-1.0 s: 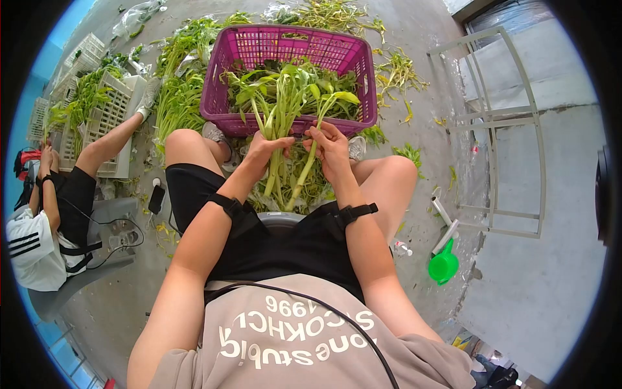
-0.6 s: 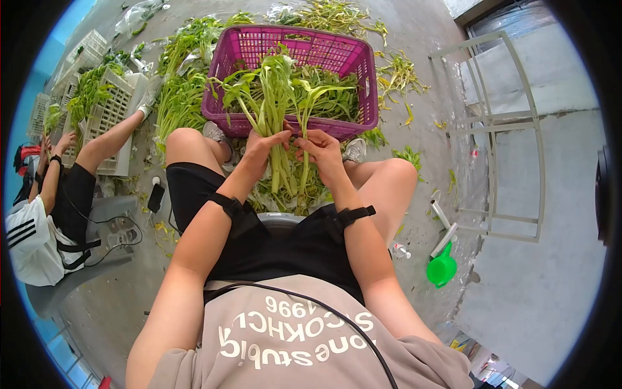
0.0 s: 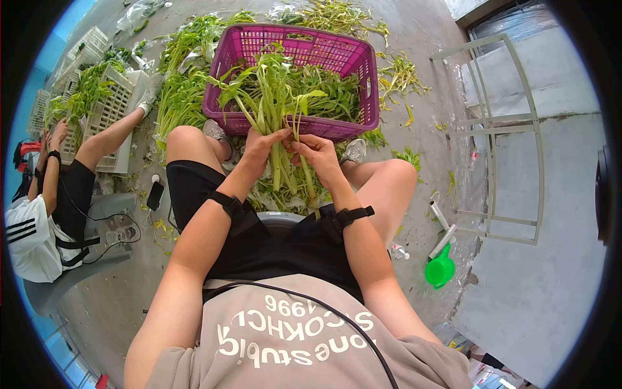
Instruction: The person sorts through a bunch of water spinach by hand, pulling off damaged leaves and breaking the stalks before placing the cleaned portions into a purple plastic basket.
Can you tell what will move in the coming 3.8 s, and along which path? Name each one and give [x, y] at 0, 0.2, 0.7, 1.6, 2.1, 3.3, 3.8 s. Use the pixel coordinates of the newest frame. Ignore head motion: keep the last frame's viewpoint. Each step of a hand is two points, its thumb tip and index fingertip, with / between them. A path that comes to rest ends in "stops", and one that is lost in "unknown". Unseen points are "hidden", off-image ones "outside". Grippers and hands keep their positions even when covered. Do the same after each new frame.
bunch of water spinach: [270, 115] [269, 115] [267, 113] [257, 112] [253, 112] [208, 98] [204, 91]
single leafy water spinach stalk: [296, 138] [295, 138] [295, 138] [300, 134] [299, 134] [303, 129] [305, 125]
left hand: [288, 131]/[287, 125] [285, 131]/[285, 124] [286, 130]/[285, 123] [275, 120]/[273, 115] [274, 122]/[273, 117] [231, 104]/[227, 97] [227, 100]/[220, 93]
right hand: [295, 143]/[289, 139] [297, 141]/[289, 140] [297, 143]/[291, 140] [297, 143]/[298, 137] [298, 145]/[302, 138] [309, 137]/[313, 134] [315, 131]/[316, 130]

